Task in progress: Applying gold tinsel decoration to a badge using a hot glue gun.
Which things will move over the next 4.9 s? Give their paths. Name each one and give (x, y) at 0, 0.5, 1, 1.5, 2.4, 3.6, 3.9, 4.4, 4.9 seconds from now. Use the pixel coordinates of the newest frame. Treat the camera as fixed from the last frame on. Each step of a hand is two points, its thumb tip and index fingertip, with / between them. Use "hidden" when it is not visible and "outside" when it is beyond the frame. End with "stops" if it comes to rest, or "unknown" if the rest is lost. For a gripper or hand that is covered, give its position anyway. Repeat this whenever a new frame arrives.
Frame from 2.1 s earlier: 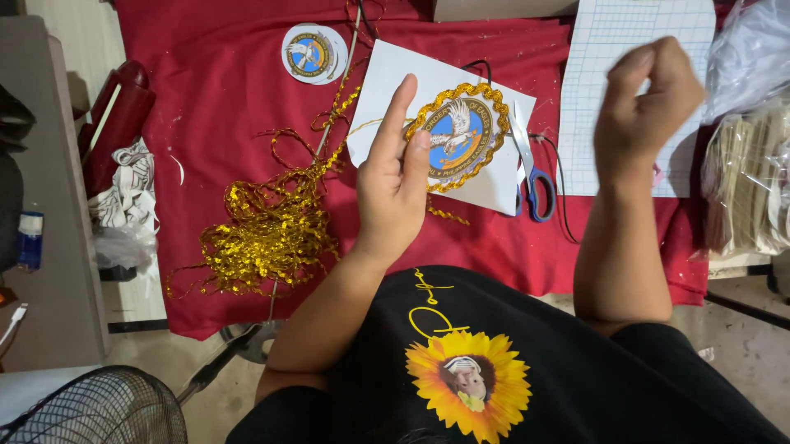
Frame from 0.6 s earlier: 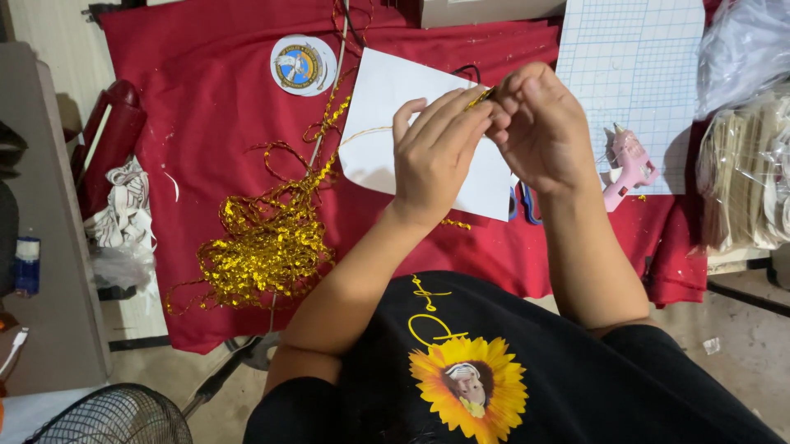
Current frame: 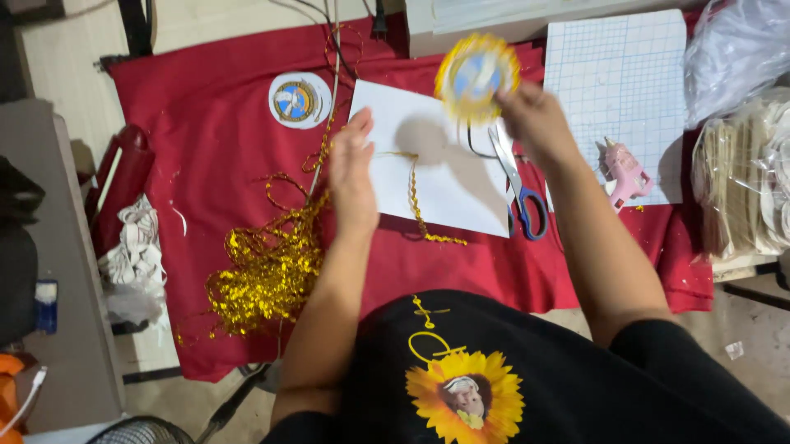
round badge with gold tinsel border: (476, 78) (456, 10) hidden hidden hidden hidden hidden hidden hidden
gold tinsel string bundle: (267, 271) (267, 271) (267, 271) (267, 271) (276, 265) (263, 271) (298, 262) (264, 263) (264, 263)
round paper eagle badge: (296, 100) (296, 100) (296, 100) (296, 100) (296, 100) (296, 100) (296, 100) (296, 100) (277, 54)
left hand: (355, 136)/(363, 120) (311, 182)/(317, 181) (275, 166)/(275, 174) (445, 180)/(443, 166) (399, 211)/(390, 190) (365, 196)/(362, 193) (301, 211)/(299, 211) (279, 91)/(262, 94) (274, 79)/(271, 84)
right hand: (499, 93)/(500, 108) outside/(514, 7) (509, 140)/(497, 141) (480, 174)/(463, 165) (399, 177)/(407, 174) (401, 183)/(393, 178) (427, 162)/(421, 164) (377, 189)/(394, 167) (381, 175)/(383, 171)

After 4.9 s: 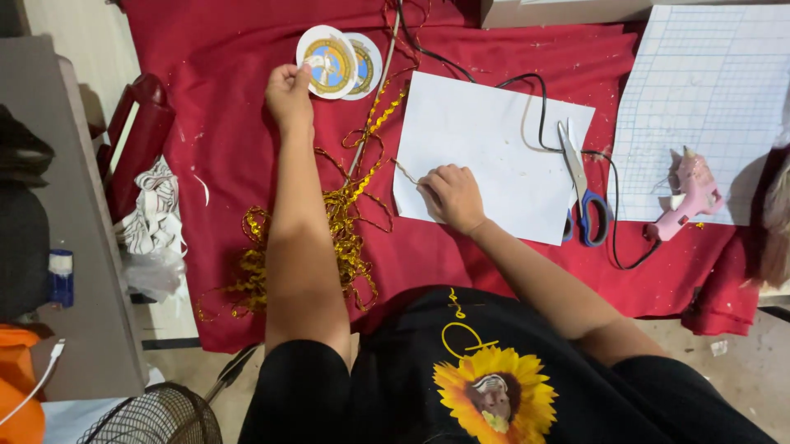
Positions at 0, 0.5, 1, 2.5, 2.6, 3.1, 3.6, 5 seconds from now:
round paper eagle badge: (326, 62) (321, 57) (414, 172) (451, 188) (451, 188) (441, 191) (442, 195) (437, 189)
round paper eagle badge: (336, 68) (296, 82) stops
left hand: (305, 65)/(301, 70) (298, 59)/(298, 55) (392, 158)/(405, 157) (423, 229)/(417, 206) (422, 230)/(419, 206) (422, 228)/(430, 210) (424, 225)/(431, 208) (421, 224)/(424, 206)
right hand: (419, 189)/(422, 185) (419, 186)/(423, 184) (428, 181)/(430, 177) (457, 221)/(454, 249) (469, 213)/(476, 214) (448, 202)/(446, 174) (434, 196)/(438, 160) (436, 194)/(441, 163)

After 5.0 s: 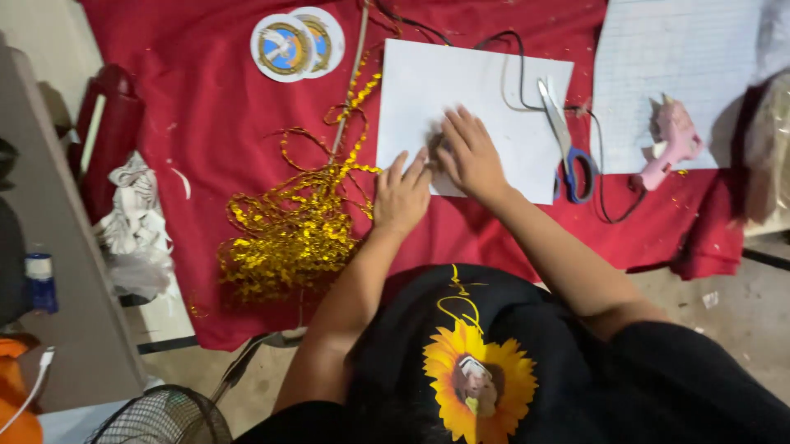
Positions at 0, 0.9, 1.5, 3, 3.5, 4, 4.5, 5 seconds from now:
gold tinsel string bundle: (289, 236) (289, 236) (289, 243) (305, 239) stops
round paper eagle badge: (441, 150) (455, 157) stops
pink hot glue gun: (675, 139) (675, 139) (675, 139) (724, 116) (720, 106) (528, 125) (499, 125) (497, 123)
left hand: (426, 187)/(429, 170) (430, 184)/(426, 167) (434, 191)/(429, 188) (446, 173)/(443, 168) (447, 173)/(443, 166) (448, 177)/(444, 170) stops
right hand: (441, 154)/(444, 122) (461, 185)/(479, 144) (451, 196)/(454, 174) (707, 136)/(725, 132) (700, 137)/(726, 132) (535, 145)/(528, 137) (501, 134)/(498, 150) (500, 132)/(497, 143)

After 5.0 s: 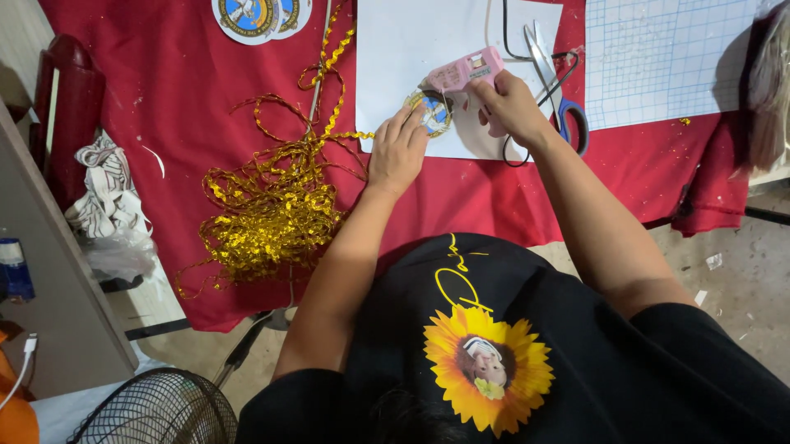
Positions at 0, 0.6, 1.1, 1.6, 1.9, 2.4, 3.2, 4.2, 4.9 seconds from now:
pink hot glue gun: (470, 72) (470, 71) (471, 71) (476, 69) (480, 69) (484, 70) (490, 73) (491, 75) (648, 63)
right hand: (475, 82)/(474, 94) (471, 81)/(471, 92) (473, 80)/(472, 93) (478, 79)/(476, 91) (481, 78)/(478, 89) (488, 79)/(484, 90) (492, 81)/(490, 94) (493, 86)/(498, 95) (669, 67)/(630, 62)

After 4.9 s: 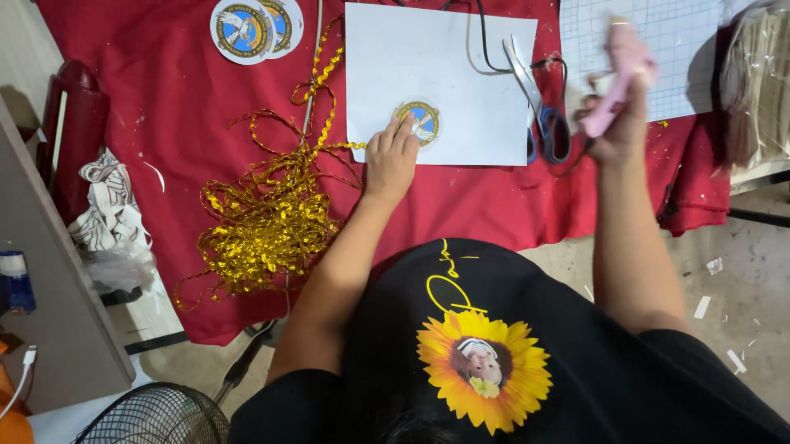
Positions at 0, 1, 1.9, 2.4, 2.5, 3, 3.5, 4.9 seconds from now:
pink hot glue gun: (625, 72) (644, 94) stops
left hand: (414, 143)/(411, 140) (410, 97)/(406, 89) (405, 83)/(404, 82) (404, 83)/(404, 82) (404, 83)/(404, 82) (403, 87)/(401, 87) (403, 92)/(399, 92) (402, 98)/(396, 97)
right hand: (647, 76)/(610, 72) (445, 95)/(444, 91) (436, 92)/(442, 92) (445, 101)/(439, 87) (442, 112)/(434, 85) (437, 117)/(422, 88) (435, 116)/(418, 92) (446, 114)/(430, 85)

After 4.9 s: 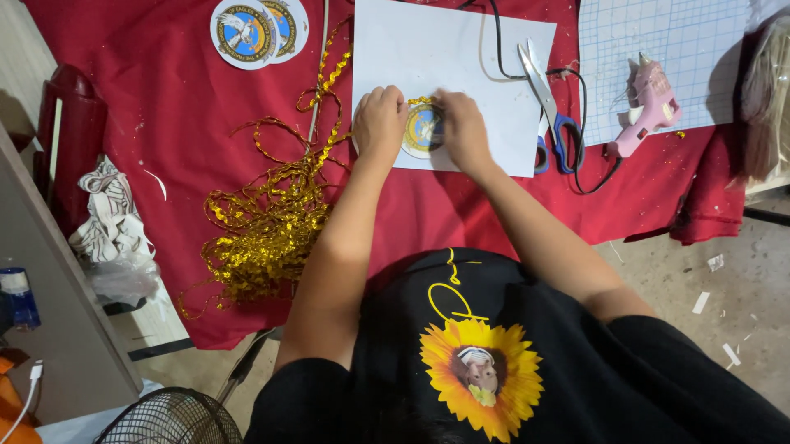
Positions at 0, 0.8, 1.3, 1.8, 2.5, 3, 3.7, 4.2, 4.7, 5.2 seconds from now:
round paper eagle badge: (425, 127) (425, 127) (425, 127) (425, 127) (424, 134) (415, 135) (429, 132) (427, 133) (413, 141) (413, 139)
left hand: (404, 104)/(398, 103) (405, 116)/(407, 102) (406, 127)/(410, 106) (405, 132)/(404, 115) (404, 144)/(391, 129) (401, 139)/(393, 123) (406, 125)/(395, 118) (404, 127)/(395, 120) (389, 128)/(383, 120) (390, 125)/(383, 120)
right hand: (449, 121)/(433, 92) (440, 126)/(436, 113) (431, 126)/(426, 99) (431, 132)/(418, 104) (436, 114)/(439, 113) (417, 125)/(415, 115) (466, 81)/(465, 87) (469, 95)/(461, 98) (446, 93)/(433, 111) (471, 89)/(472, 102)

